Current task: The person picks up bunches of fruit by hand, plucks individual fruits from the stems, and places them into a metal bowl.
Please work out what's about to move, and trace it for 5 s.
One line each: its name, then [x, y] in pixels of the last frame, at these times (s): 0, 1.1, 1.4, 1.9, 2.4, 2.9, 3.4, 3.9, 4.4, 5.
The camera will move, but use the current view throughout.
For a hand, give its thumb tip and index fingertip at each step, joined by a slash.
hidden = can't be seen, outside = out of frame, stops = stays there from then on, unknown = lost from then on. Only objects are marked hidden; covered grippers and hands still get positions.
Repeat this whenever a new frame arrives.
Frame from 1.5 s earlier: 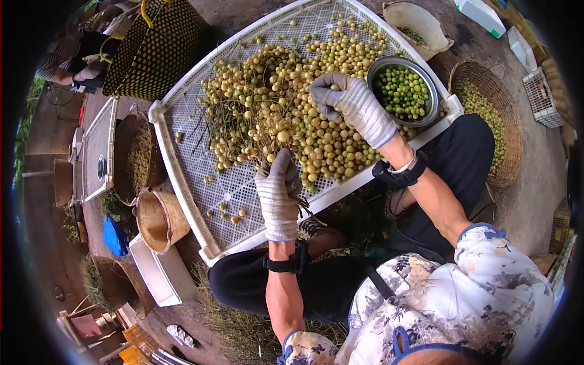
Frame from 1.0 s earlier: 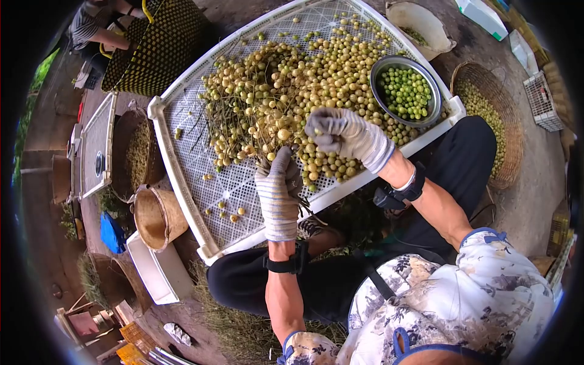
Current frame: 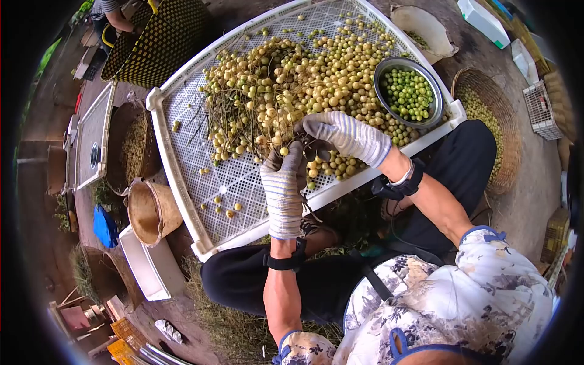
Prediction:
bunch of yellow fruit on stems: [286, 151] [293, 146] [296, 144] [297, 142] [295, 146] [295, 143] [295, 150] [304, 149] [302, 151] [299, 147]
left hand: [299, 143]/[297, 152] [301, 147]/[301, 143] [303, 145]/[308, 147] [305, 141]/[312, 143] [309, 149]/[302, 149] [298, 139]/[306, 140] [287, 136]/[307, 142] [301, 139]/[312, 142] [292, 142]/[304, 144] [295, 143]/[307, 149]
right hand: [305, 133]/[303, 133] [299, 134]/[295, 127] [300, 131]/[298, 124] [299, 130]/[290, 121] [302, 133]/[296, 128] [307, 144]/[302, 126] [331, 110]/[329, 102] [309, 130]/[303, 123] [314, 131]/[306, 125] [314, 123]/[309, 123]

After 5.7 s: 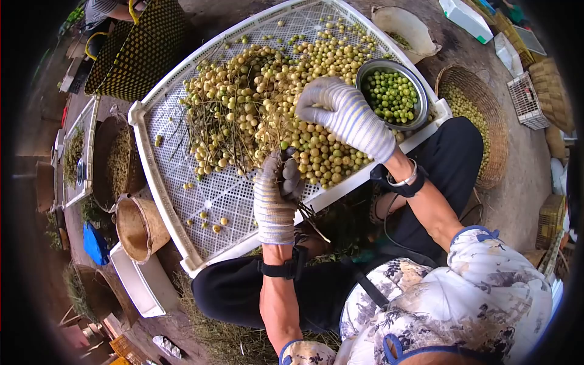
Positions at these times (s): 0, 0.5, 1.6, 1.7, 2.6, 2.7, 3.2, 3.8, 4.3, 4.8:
left hand: [274, 153]/[288, 152] [284, 157]/[294, 160] [295, 153]/[304, 157] [294, 157]/[299, 160] [295, 157]/[286, 154] [293, 158]/[284, 154] [303, 161]/[292, 154] [279, 147]/[291, 157] [277, 150]/[286, 162] [283, 147]/[293, 151]
right hand: [301, 119]/[300, 106] [299, 150]/[298, 138] [305, 152]/[304, 143] [305, 153]/[305, 146] [291, 145]/[291, 141] [295, 144]/[298, 143] [289, 145]/[290, 139] [310, 116]/[302, 127] [306, 137]/[297, 131] [318, 139]/[303, 143]

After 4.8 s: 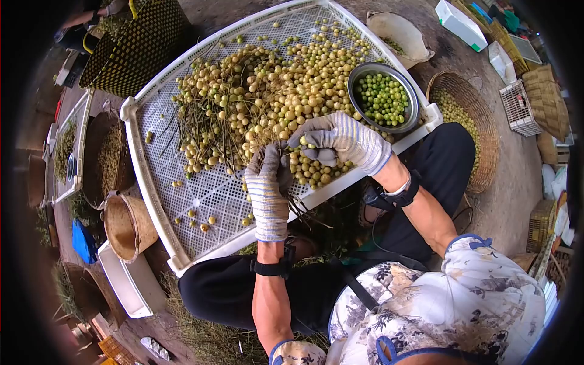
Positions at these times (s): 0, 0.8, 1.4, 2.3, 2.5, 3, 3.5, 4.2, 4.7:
left hand: [273, 145]/[283, 150] [269, 148]/[280, 147] [276, 148]/[283, 151] [286, 149]/[296, 151] [280, 149]/[293, 155] [281, 148]/[295, 148] [291, 152]/[298, 154] [291, 154]/[294, 164] [285, 151]/[292, 156]
right hand: [309, 138]/[294, 142] [308, 130]/[298, 131] [282, 146]/[278, 134] [282, 140]/[279, 132] [302, 114]/[288, 119] [297, 113]/[294, 112] [292, 138]/[279, 128] [285, 140]/[284, 138] [347, 90]/[346, 81]

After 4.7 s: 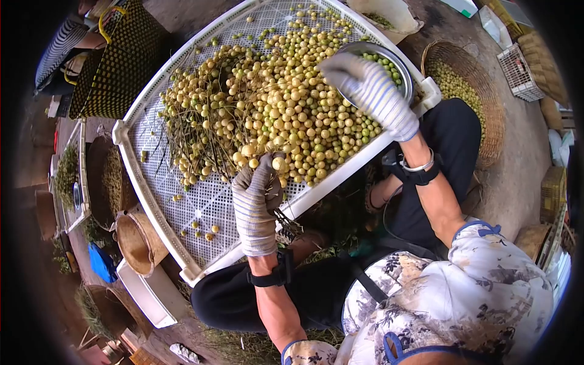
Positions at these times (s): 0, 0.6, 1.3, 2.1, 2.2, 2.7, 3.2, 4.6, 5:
bunch of yellow fruit on stems: [265, 168] [270, 171] [262, 171] [256, 171] [255, 169] [254, 170] [249, 178] stops
left hand: [267, 157]/[277, 161] [283, 166]/[289, 172] [269, 162]/[279, 163] [252, 157]/[264, 154] [251, 157]/[261, 152] [256, 159]/[261, 151] [242, 166]/[250, 146] [257, 168]/[265, 162] [256, 167]/[262, 162]
right hand: [326, 79]/[325, 69] [285, 141]/[282, 142] [301, 120]/[286, 131] [274, 156]/[270, 161] [274, 159]/[270, 162] [267, 168]/[266, 159] [272, 115]/[271, 98] [283, 133]/[271, 148] [287, 119]/[280, 115]

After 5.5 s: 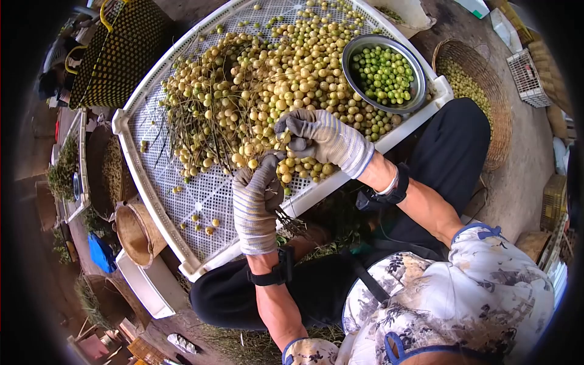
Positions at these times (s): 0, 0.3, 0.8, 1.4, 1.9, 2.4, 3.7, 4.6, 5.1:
bunch of yellow fruit on stems: [260, 172] [257, 173] [257, 176] [269, 172] [275, 171] [275, 171] [284, 179] [285, 189] [279, 224]
left hand: [270, 160]/[275, 158] [267, 163]/[272, 156] [270, 163]/[277, 162] [288, 171]/[290, 173] [283, 164]/[294, 175] [284, 165]/[294, 169] [281, 164]/[287, 170] [289, 168]/[296, 172] [248, 177]/[263, 176]
right hand: [290, 120]/[279, 132] [304, 108]/[293, 120] [300, 99]/[290, 104] [280, 151]/[278, 146] [284, 165]/[275, 152] [284, 166]/[275, 153] [298, 116]/[283, 120] [294, 145]/[284, 141] [279, 73]/[279, 56]

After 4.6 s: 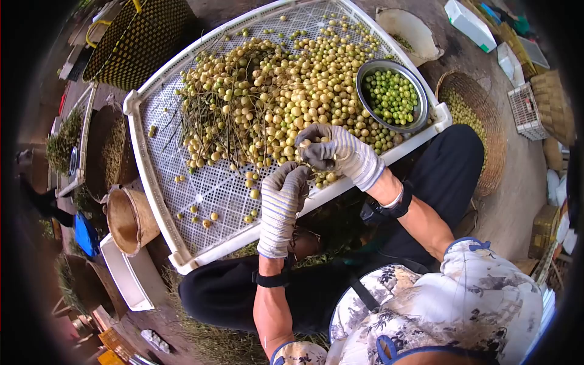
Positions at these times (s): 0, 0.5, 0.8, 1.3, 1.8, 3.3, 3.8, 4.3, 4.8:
bunch of yellow fruit on stems: [294, 187] [283, 222] [274, 230] [272, 231] [271, 227] [251, 232] hidden hidden hidden
left hand: [301, 168]/[306, 173] [259, 171]/[274, 173] [241, 180]/[253, 183] [233, 183]/[246, 182] [232, 182]/[243, 180] [234, 181]/[236, 174] [254, 168]/[248, 159] [236, 157]/[240, 161] [246, 123]/[239, 125]
right hand: [310, 146]/[298, 143] [304, 80]/[305, 65] [300, 122]/[299, 109] [302, 121]/[298, 117] [299, 128]/[292, 124] [273, 139]/[268, 134] [287, 141]/[279, 143] [279, 133]/[276, 133] [279, 137]/[277, 135]

